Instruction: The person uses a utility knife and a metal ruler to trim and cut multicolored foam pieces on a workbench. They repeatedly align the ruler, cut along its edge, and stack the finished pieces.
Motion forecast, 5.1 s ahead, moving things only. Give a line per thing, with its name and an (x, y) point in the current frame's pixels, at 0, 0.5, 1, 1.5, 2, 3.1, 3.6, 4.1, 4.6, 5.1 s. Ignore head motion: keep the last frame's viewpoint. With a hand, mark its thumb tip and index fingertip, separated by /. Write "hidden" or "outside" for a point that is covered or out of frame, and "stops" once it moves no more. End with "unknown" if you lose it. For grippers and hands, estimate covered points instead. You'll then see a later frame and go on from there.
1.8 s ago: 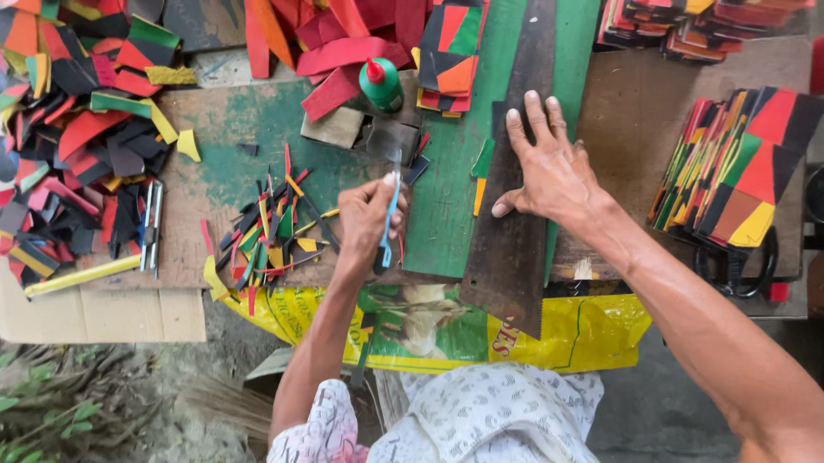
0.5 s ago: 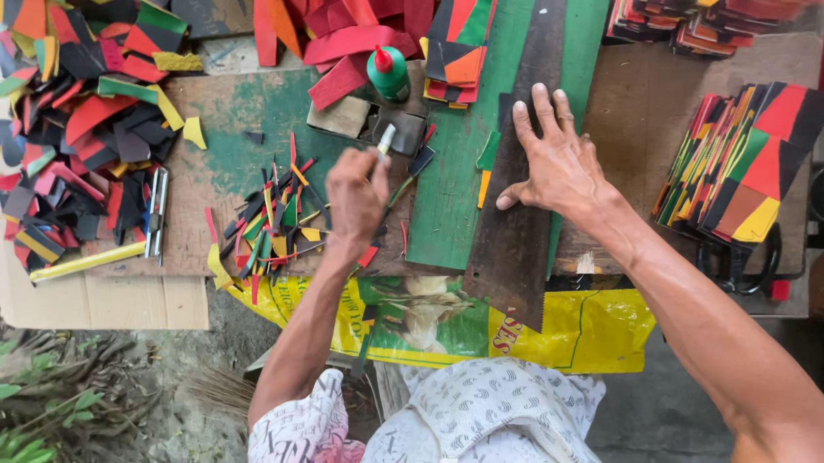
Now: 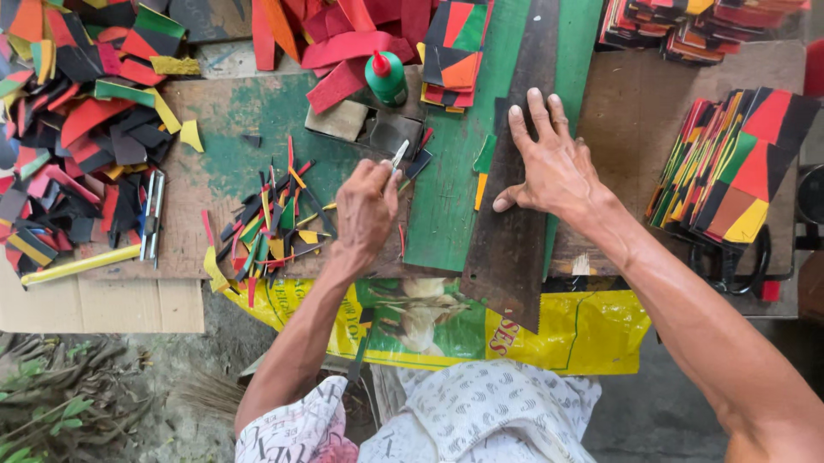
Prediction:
light blue utility knife: (394, 165) (367, 179) (409, 276) (446, 194) (488, 122) (485, 132) (478, 170) (476, 180) (465, 232) (461, 233)
left hand: (393, 164)/(385, 160) (370, 149)/(381, 176) (412, 273)/(413, 289) (450, 197)/(455, 189) (491, 121)/(490, 122) (489, 131)/(485, 141) (478, 177)/(475, 182) (478, 191)/(478, 195) (464, 241)/(466, 234) (462, 244)/(462, 231)
right hand: (500, 213)/(516, 109) (498, 214)/(514, 109) (497, 213)/(511, 110) (493, 207)/(509, 109) (495, 195)/(504, 112) (494, 200)/(500, 114) (493, 200)/(501, 114) (488, 203)/(503, 114) stops

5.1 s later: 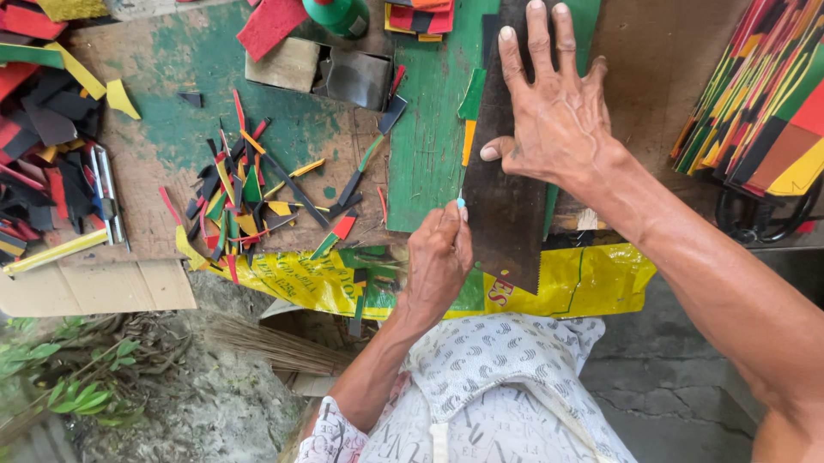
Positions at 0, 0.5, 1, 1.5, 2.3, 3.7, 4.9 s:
light blue utility knife: (461, 206) (475, 74) (484, 56) (484, 58) (474, 133) (451, 115) (485, 57)
left hand: (462, 218)/(462, 203) (478, 73)/(476, 73) (485, 56)/(484, 70) (486, 68)/(483, 77) (478, 138)/(477, 144) (463, 114)/(453, 109) (488, 69)/(485, 78)

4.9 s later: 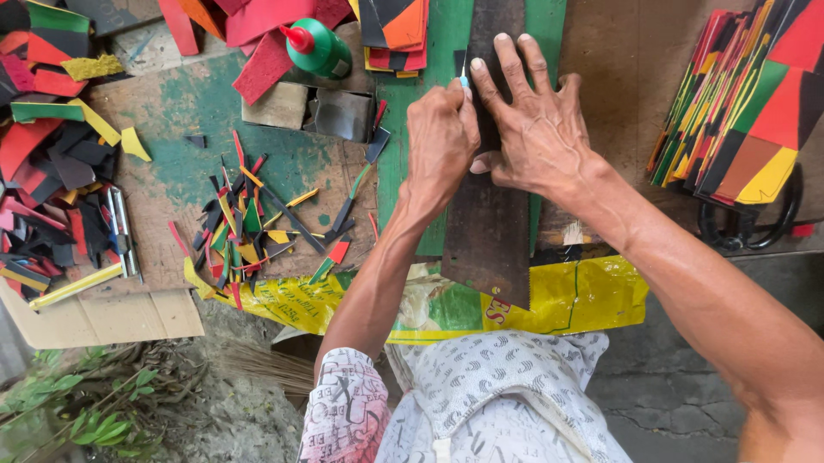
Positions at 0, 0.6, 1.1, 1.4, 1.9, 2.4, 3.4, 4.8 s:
light blue utility knife: (463, 85) (459, 126) (429, 145) (433, 137) (447, 158) (453, 165) (440, 127) (361, 261)
dark metal saw blade (ruler): (493, 141) (493, 141) (493, 141) (493, 141) (493, 141) (493, 141) (493, 141) (431, 138)
foam patchwork panel with red, black and yellow stripes: (460, 62) (460, 62) (460, 62) (460, 62) (460, 62) (460, 62) (460, 62) (507, 136)
left hand: (467, 95)/(465, 103) (462, 144)/(459, 138) (449, 154)/(434, 146) (446, 140)/(434, 147) (451, 167)/(452, 148) (458, 171)/(463, 162) (458, 132)/(440, 137) (376, 254)/(383, 252)
right hand: (483, 170)/(478, 66) (489, 166)/(479, 65) (478, 172)/(478, 67) (477, 171)/(477, 65) (477, 170)/(479, 64) (479, 169)/(479, 63) (480, 166)/(484, 55) (538, 97)/(572, 43)

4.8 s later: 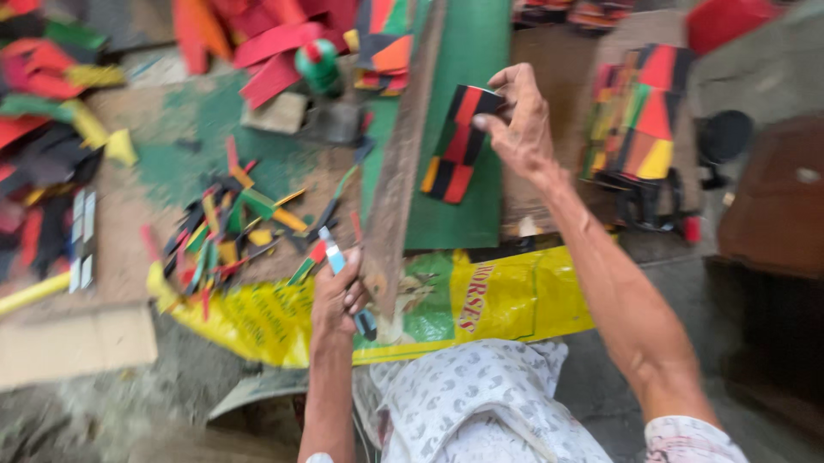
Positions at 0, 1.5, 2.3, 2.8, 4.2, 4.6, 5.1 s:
light blue utility knife: (339, 264) (354, 272) (344, 272) (319, 278) (396, 290) (402, 283) (401, 279)
dark metal saw blade (ruler): (403, 154) (418, 152) (412, 161) (371, 153) (444, 178) (446, 177) (445, 172)
foam patchwork panel with red, black and yellow stripes: (461, 144) (628, 115) stops
foam patchwork panel with red, black, green and orange patches: (386, 32) (363, 7) outside (429, 157) (410, 159) stops
left hand: (354, 255)/(359, 257) (372, 255)/(380, 269) (362, 260)/(370, 262) (331, 261)/(339, 267) (414, 274)/(418, 272) (418, 269)/(420, 265) (418, 264)/(423, 272)
right hand: (480, 115)/(498, 79) (375, 77)/(370, 25) outside (442, 230)/(439, 193) (436, 151)/(437, 118) (430, 147)/(434, 123) (430, 146)/(432, 116)

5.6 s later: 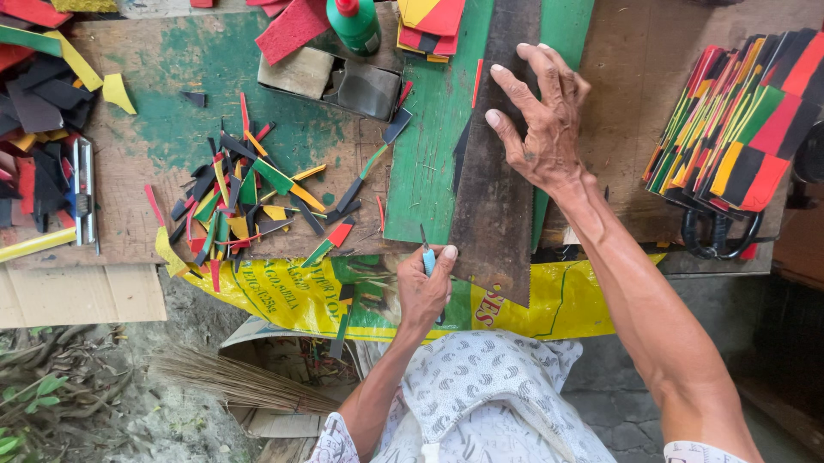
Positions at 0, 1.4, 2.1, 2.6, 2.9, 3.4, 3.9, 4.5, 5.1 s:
light blue utility knife: (429, 262) (426, 264) (424, 260) (424, 260) (410, 268) (430, 157) (464, 89) (468, 91) (462, 119)
left hand: (451, 248)/(455, 256) (452, 250)/(454, 257) (451, 246)/(452, 258) (449, 244)/(449, 263) (434, 254)/(436, 272) (435, 166)/(435, 151) (467, 92)/(466, 102) (471, 93)/(465, 108) (465, 128)/(463, 137)
right hand: (487, 115)/(496, 74) (488, 117)/(494, 74) (471, 155)/(493, 72) (469, 179)/(492, 72) (468, 174)/(490, 73) (471, 183)/(488, 78) (478, 176)/(482, 75) (477, 173)/(480, 71) (484, 169)/(481, 72)

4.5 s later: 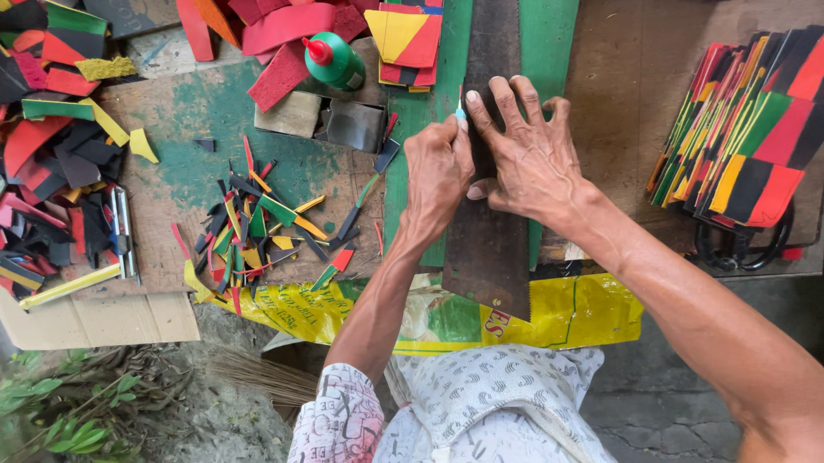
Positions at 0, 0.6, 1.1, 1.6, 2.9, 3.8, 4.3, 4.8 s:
light blue utility knife: (461, 117) (456, 147) (455, 180) (449, 243) (458, 116) (455, 183) (442, 245) (459, 115)
left hand: (464, 120)/(460, 134) (460, 156)/(459, 164) (459, 194)/(463, 199) (450, 257)/(450, 257) (458, 122)/(456, 135) (457, 194)/(456, 202) (439, 259)/(442, 251) (465, 117)/(468, 127)

